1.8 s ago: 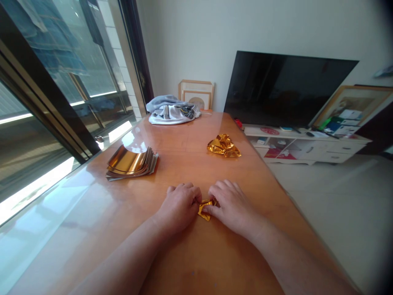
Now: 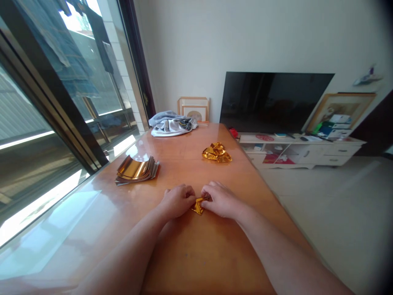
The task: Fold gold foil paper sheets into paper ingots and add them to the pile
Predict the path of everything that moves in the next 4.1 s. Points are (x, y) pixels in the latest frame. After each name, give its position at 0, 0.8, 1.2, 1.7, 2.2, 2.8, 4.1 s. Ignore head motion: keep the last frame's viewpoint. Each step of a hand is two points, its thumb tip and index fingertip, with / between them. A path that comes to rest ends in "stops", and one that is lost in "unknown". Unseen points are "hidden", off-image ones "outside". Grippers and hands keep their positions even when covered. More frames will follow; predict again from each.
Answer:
folded gold foil paper: (198, 206) (198, 207) (197, 206) (201, 201) (204, 185) (201, 186) (202, 178)
left hand: (193, 199)/(193, 202) (194, 201)/(191, 202) (199, 204)/(195, 204) (201, 197)/(197, 196) (187, 168)/(197, 182) (194, 178)/(192, 182) (207, 190)/(206, 198)
right hand: (203, 203)/(204, 199) (203, 203)/(204, 203) (204, 204)/(203, 195) (208, 200)/(205, 197) (213, 181)/(213, 186) (208, 182)/(209, 188) (212, 176)/(212, 182)

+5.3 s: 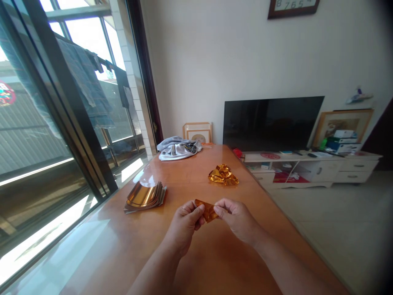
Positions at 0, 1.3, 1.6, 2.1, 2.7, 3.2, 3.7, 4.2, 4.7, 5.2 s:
left hand: (206, 207)/(205, 213) (216, 213)/(211, 213) (210, 212)/(209, 210) (208, 211)/(208, 212) (211, 207)/(208, 210) (207, 209)/(207, 213) (210, 207)/(209, 216) (209, 206)/(203, 212) (212, 208)/(210, 206) (210, 208)/(209, 210)

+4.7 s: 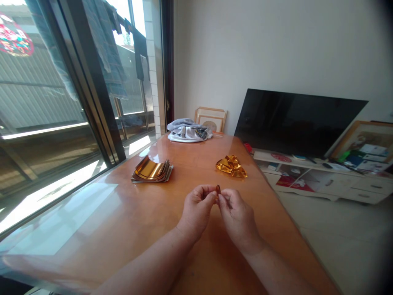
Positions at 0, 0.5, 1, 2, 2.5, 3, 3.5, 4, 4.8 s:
folded gold foil paper: (217, 192) (216, 191) (215, 193) (215, 194) (214, 200) (214, 200) (215, 200) (215, 197) (215, 200)
left hand: (221, 193)/(218, 191) (218, 193)/(216, 195) (216, 191)/(214, 196) (221, 192)/(219, 194) (220, 191)/(219, 198) (217, 192)/(218, 197) (218, 193)/(216, 194) (221, 201)/(213, 193) (216, 188)/(215, 199)

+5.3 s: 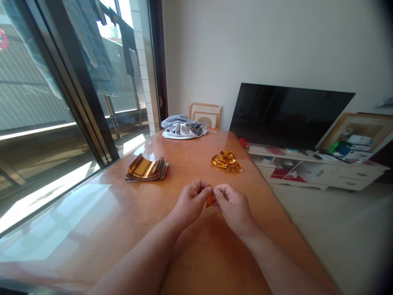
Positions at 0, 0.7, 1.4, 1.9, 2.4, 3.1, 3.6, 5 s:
folded gold foil paper: (211, 197) (210, 196) (203, 189) (201, 191) (202, 191) (208, 197) (215, 186) (210, 185)
left hand: (213, 189)/(211, 193) (208, 183)/(206, 188) (199, 178)/(195, 187) (200, 184)/(197, 187) unknown
right hand: (215, 191)/(215, 196) (218, 189)/(215, 198) (217, 193)/(211, 196) (217, 194)/(211, 190) (218, 195)/(211, 190) (214, 191)/(208, 199) (222, 184)/(216, 191) (216, 192)/(219, 195)

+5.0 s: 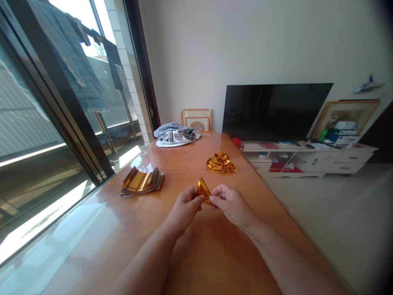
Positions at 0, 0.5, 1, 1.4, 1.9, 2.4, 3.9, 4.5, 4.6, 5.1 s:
left hand: (208, 198)/(205, 197) (209, 198)/(204, 198) (209, 198)/(204, 198) (208, 198)/(205, 199) (208, 197)/(204, 199) (208, 198)/(206, 200) (203, 196)/(202, 194) (200, 198)/(201, 193) (200, 197)/(201, 192) (197, 193)/(197, 188)
right hand: (210, 197)/(214, 199) (213, 199)/(212, 196) (211, 199)/(211, 195) (212, 199)/(211, 197) (212, 198)/(211, 195) (213, 199)/(210, 195) (214, 199)/(213, 202) (209, 201)/(209, 204) (208, 200)/(209, 204) (217, 193)/(218, 192)

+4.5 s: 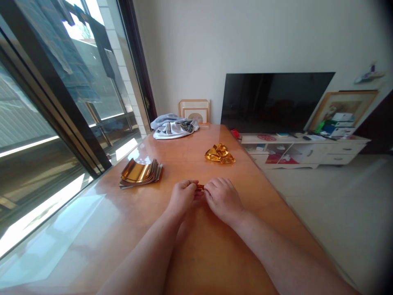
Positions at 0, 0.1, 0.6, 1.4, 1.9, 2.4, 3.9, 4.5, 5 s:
folded gold foil paper: (200, 187) (200, 186) (203, 184) (205, 182) stops
right hand: (208, 191)/(208, 194) (207, 190)/(208, 193) (216, 183)/(217, 182) (212, 186)/(211, 183) (209, 185)/(212, 184) (210, 182)/(211, 179) (213, 184)/(208, 178) stops

